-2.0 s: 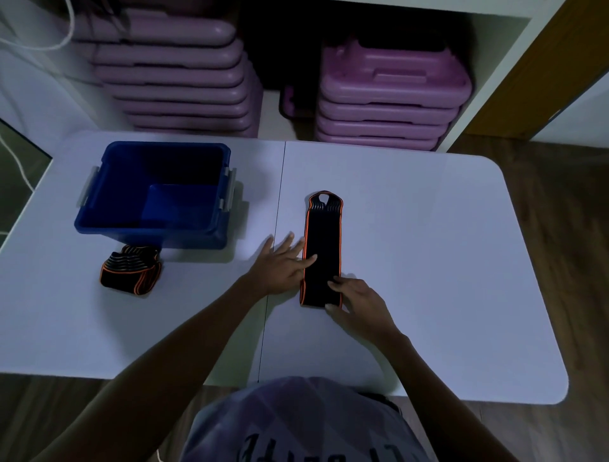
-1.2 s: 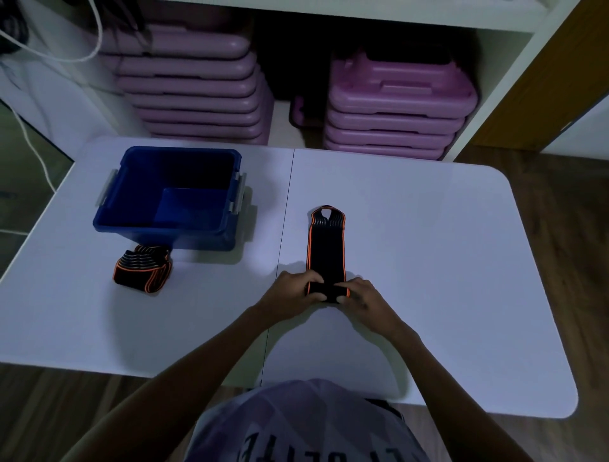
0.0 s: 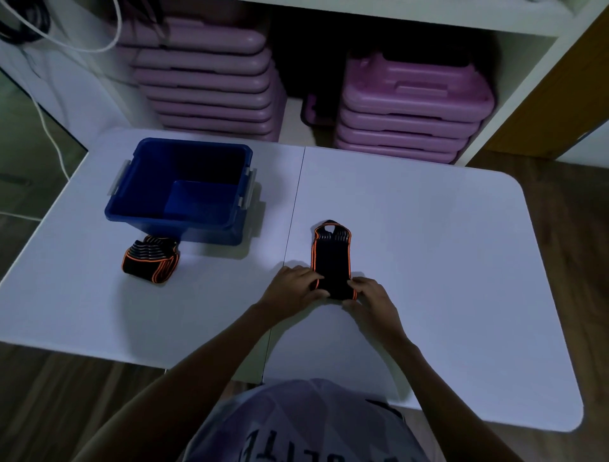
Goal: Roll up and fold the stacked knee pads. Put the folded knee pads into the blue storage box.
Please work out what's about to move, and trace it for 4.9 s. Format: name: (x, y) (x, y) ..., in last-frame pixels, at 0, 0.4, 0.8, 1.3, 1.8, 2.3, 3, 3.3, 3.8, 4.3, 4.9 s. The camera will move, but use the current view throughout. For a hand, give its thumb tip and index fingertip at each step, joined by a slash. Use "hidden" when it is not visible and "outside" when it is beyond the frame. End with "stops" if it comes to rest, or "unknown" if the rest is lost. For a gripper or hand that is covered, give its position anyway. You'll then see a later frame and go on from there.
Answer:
black knee pad with orange trim: (332, 262) (330, 257) (333, 272) (331, 274) (331, 272) (314, 233) (172, 187) (158, 181) (153, 178) stops
left hand: (327, 290)/(319, 279) (324, 266)/(317, 264) (329, 291)/(319, 269) (320, 294)/(318, 274) (319, 270)/(314, 264) (277, 238)/(278, 230) (136, 204)/(112, 188) stops
right hand: (345, 301)/(344, 282) (346, 267)/(345, 273) (345, 284)/(343, 281) (344, 295)/(341, 274) (337, 280)/(339, 259) (323, 245)/(324, 225) (191, 190)/(172, 178) (179, 182)/(157, 171) (165, 186)/(163, 168) stops

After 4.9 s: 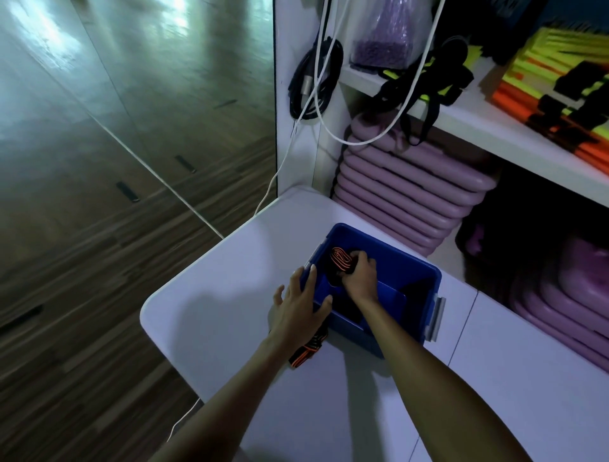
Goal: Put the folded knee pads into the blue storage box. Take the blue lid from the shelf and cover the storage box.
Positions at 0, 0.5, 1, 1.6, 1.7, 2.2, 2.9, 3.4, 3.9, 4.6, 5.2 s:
black knee pad with orange trim: (307, 349) (307, 349) (307, 349) (299, 340) (298, 338) (296, 350) (341, 284) (324, 288) (330, 296) (378, 316) hidden
left hand: (329, 295)/(311, 265) (324, 296)/(313, 269) (315, 293)/(303, 266) (285, 344)/(288, 320) (286, 342)/(288, 321) (281, 350)/(289, 331) (307, 291)/(307, 271) (306, 294)/(310, 274) (305, 293)/(304, 273) (510, 144)/(512, 150) unknown
right hand: (339, 273)/(350, 255) (343, 266)/(357, 256) (359, 284)/(368, 269) (287, 372)/(307, 330) (286, 365)/(305, 328) (295, 368)/(303, 344) (338, 291)/(343, 278) (313, 293)/(323, 284) (335, 289)/(336, 280) (548, 172)/(534, 168) unknown

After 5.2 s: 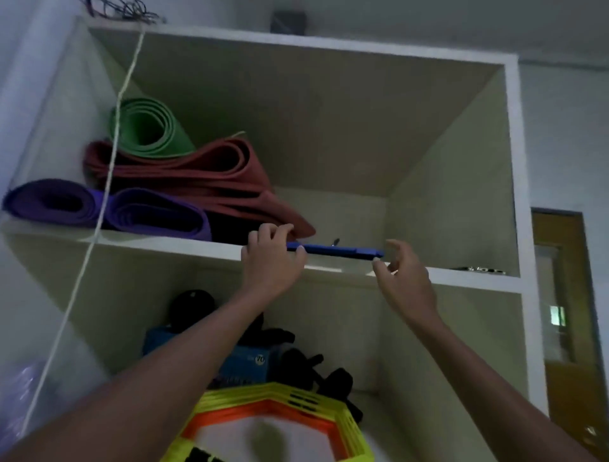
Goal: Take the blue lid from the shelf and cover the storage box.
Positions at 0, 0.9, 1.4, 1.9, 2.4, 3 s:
blue lid with black handle: (333, 251) (297, 299) outside hidden hidden hidden
left hand: (301, 245)/(290, 224) (242, 288)/(240, 269) outside unknown
right hand: (376, 258)/(384, 241) (361, 343)/(370, 329) outside outside outside outside

